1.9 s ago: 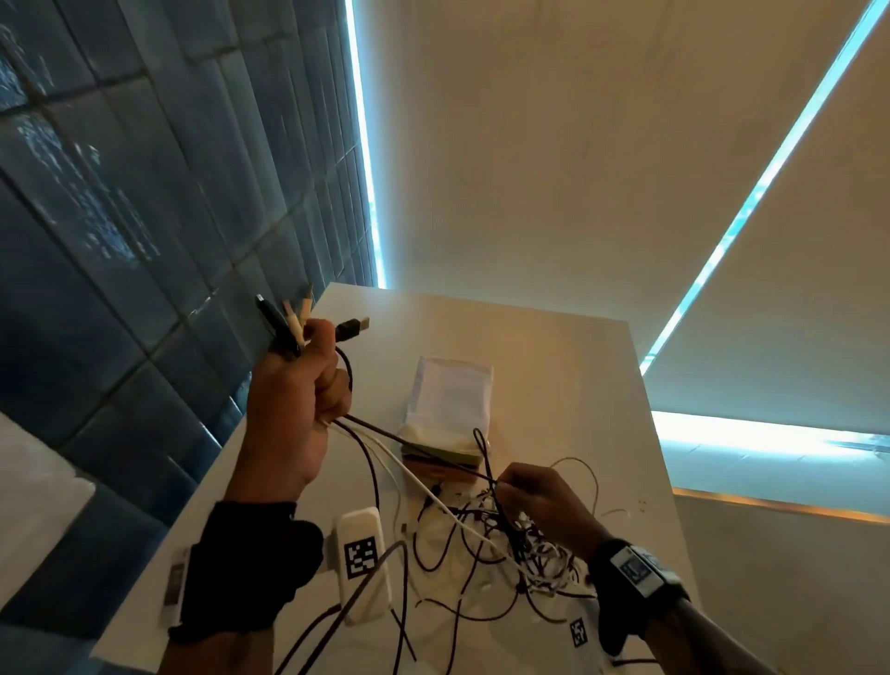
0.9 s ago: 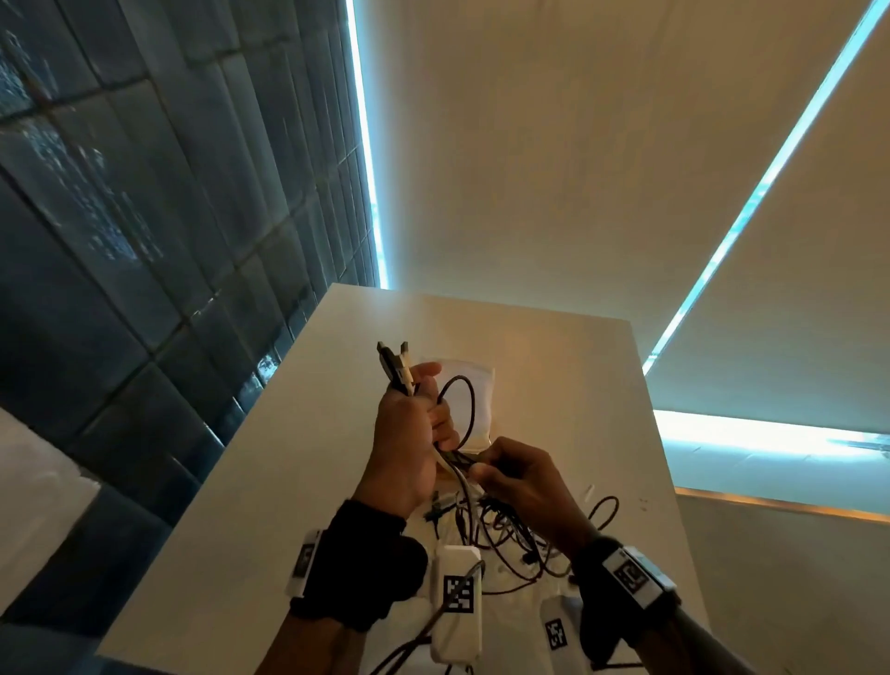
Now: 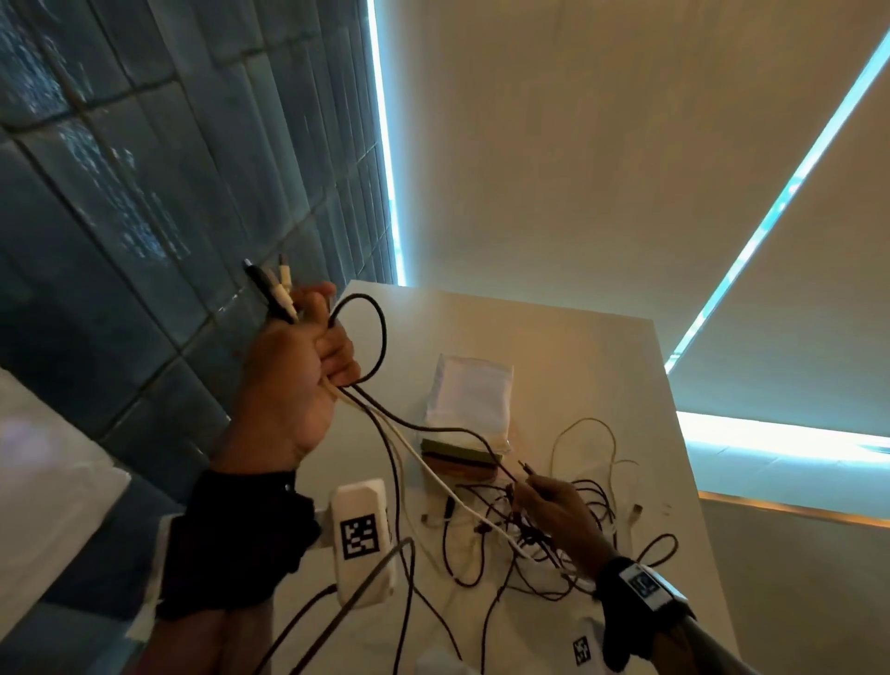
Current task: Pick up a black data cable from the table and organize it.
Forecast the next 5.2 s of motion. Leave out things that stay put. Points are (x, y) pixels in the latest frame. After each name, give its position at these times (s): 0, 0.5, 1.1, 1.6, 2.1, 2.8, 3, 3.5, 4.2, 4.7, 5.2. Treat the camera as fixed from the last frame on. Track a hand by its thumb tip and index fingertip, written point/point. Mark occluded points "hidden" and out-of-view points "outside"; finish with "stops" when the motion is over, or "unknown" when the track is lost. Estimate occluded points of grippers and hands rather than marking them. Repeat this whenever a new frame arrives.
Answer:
bunch of black and white data cables: (342, 390) (446, 435) (447, 444) (443, 468) (438, 465) (452, 489) (466, 492) (473, 485) (469, 472) (459, 455) (465, 459)
left hand: (325, 297)/(336, 294) (434, 383)/(445, 371) (447, 374)/(449, 364) (439, 405)/(438, 396) (429, 405)/(429, 398) (467, 461)/(463, 468) (504, 469)/(481, 462) (497, 451)/(493, 447) (497, 436)/(493, 436) (458, 403)/(455, 398) (473, 408)/(484, 429)
right hand: (514, 482)/(515, 510) (492, 426)/(515, 448) (470, 448)/(483, 481) (459, 485)/(470, 498) (507, 509)/(510, 482) (495, 484)/(494, 479) (495, 468)/(492, 462) (506, 441)/(500, 461) (497, 440)/(504, 457) (509, 415)/(495, 427) (503, 411)/(512, 421)

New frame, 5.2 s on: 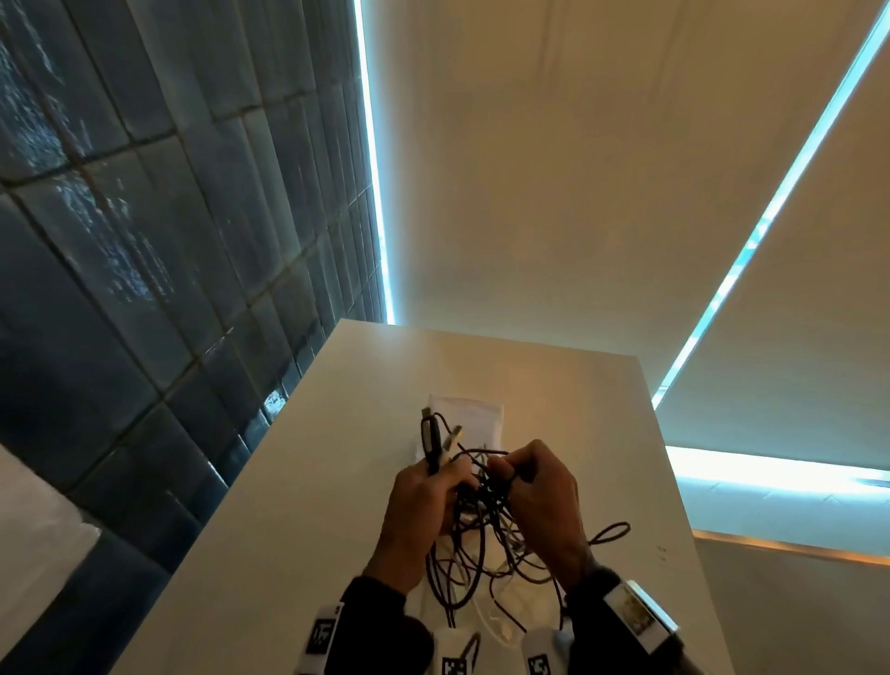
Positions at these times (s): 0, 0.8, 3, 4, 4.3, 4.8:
bunch of black and white data cables: (456, 508) (412, 508) hidden (416, 447) (423, 446) (436, 474)
left hand: (464, 454)/(475, 476) (409, 429)/(400, 451) unknown
right hand: (494, 457)/(503, 467) (500, 471)/(516, 484) unknown

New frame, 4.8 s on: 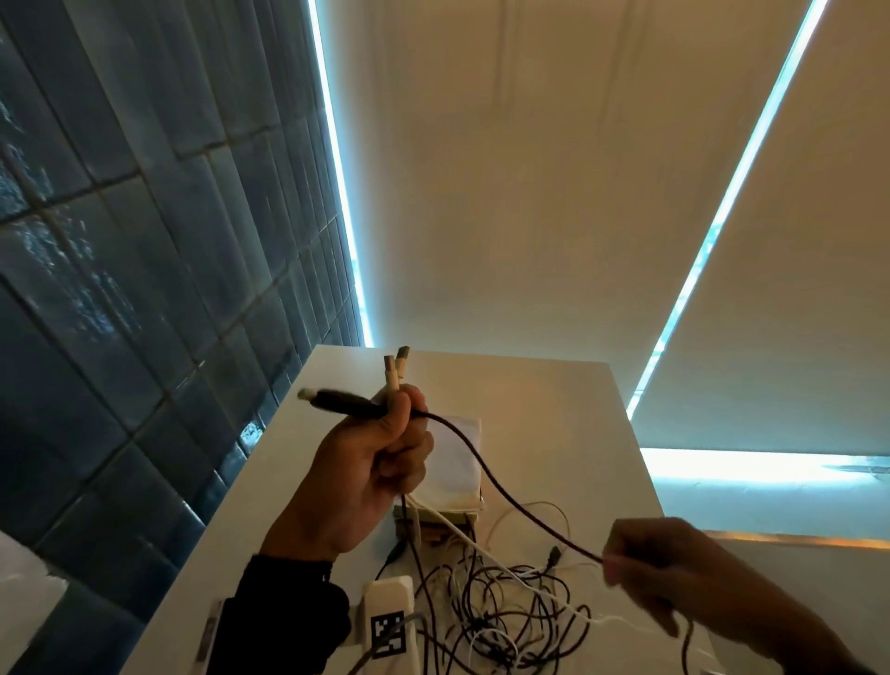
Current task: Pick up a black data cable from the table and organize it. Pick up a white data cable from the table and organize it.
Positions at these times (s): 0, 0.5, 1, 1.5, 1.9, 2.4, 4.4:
bunch of black and white data cables: (409, 490) (439, 485) (438, 463) (424, 489) (505, 522) (523, 438) hidden
left hand: (412, 398)/(425, 408) (427, 399)/(450, 442) (381, 367)/(395, 400) (383, 364)/(385, 338) (525, 412)/(542, 387) (405, 384)/(356, 344) unknown
right hand: (597, 559)/(612, 579) (480, 462)/(482, 474) (490, 508)/(489, 555) (631, 601)/outside (508, 536)/(478, 512) (533, 440)/(516, 482) unknown

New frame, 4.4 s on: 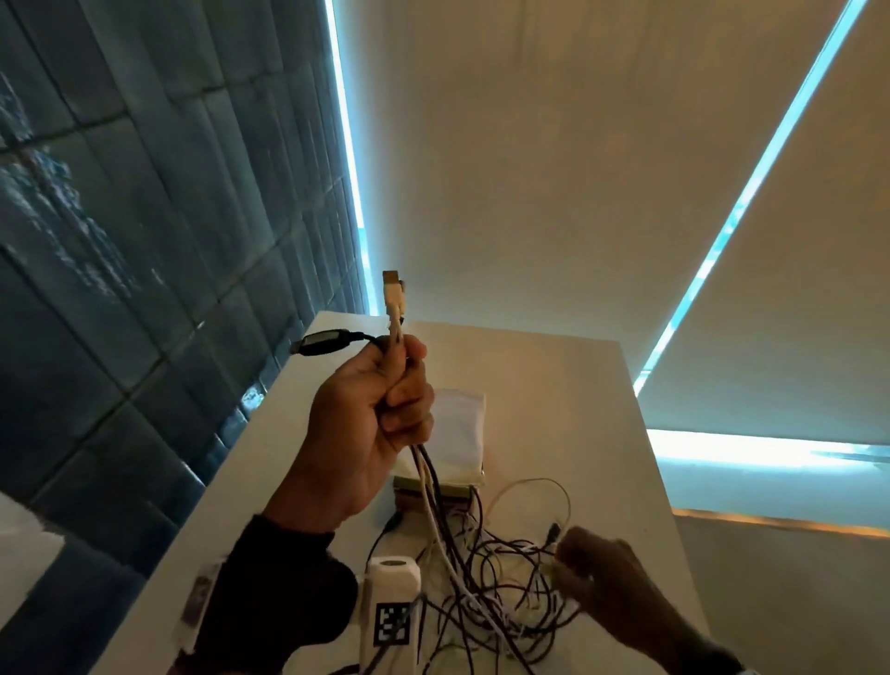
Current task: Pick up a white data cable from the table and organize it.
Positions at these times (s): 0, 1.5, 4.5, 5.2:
bunch of black and white data cables: hidden (392, 400) (294, 468) (426, 427)

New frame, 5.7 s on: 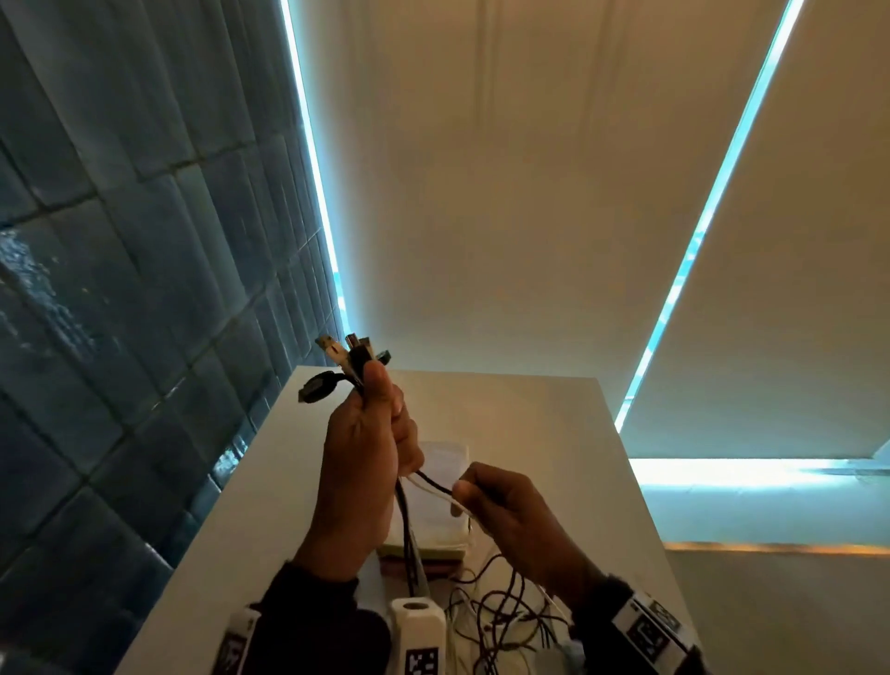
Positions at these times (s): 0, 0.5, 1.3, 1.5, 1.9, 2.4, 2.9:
bunch of black and white data cables: (399, 487) (358, 467) (418, 498) (416, 529) (370, 537) (386, 529) (401, 542)
black data cable: (442, 488) (468, 523) (472, 521) (473, 536) (482, 560) (465, 485) (480, 543)
left hand: (378, 363)/(395, 420) (346, 349)/(368, 386) (395, 381)/(412, 426) (409, 406)/(422, 455) (346, 403)/(363, 452) (372, 437)/(399, 474) (377, 410)/(400, 469)
right hand: (454, 483)/(456, 513) (496, 530)/(496, 557) (476, 522)/(475, 550) (475, 533)/(478, 559) (497, 560)/(500, 585) (487, 498)/(479, 506) (488, 537)/(486, 561)

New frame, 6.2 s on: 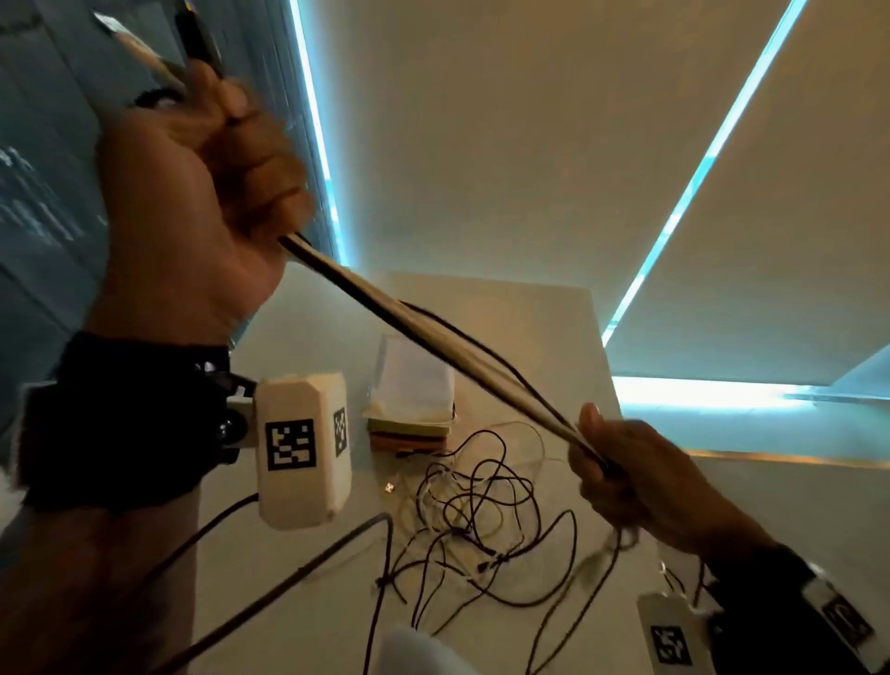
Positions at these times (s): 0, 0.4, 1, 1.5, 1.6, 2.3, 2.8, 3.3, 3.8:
bunch of black and white data cables: (396, 315) (355, 377) (277, 495) (269, 492) (290, 478) (412, 402) (390, 365) (374, 389) (385, 379)
white data cable: (424, 508) (424, 508) (424, 508) (424, 508) (423, 494) (450, 358) (441, 388) (463, 355) (436, 403)

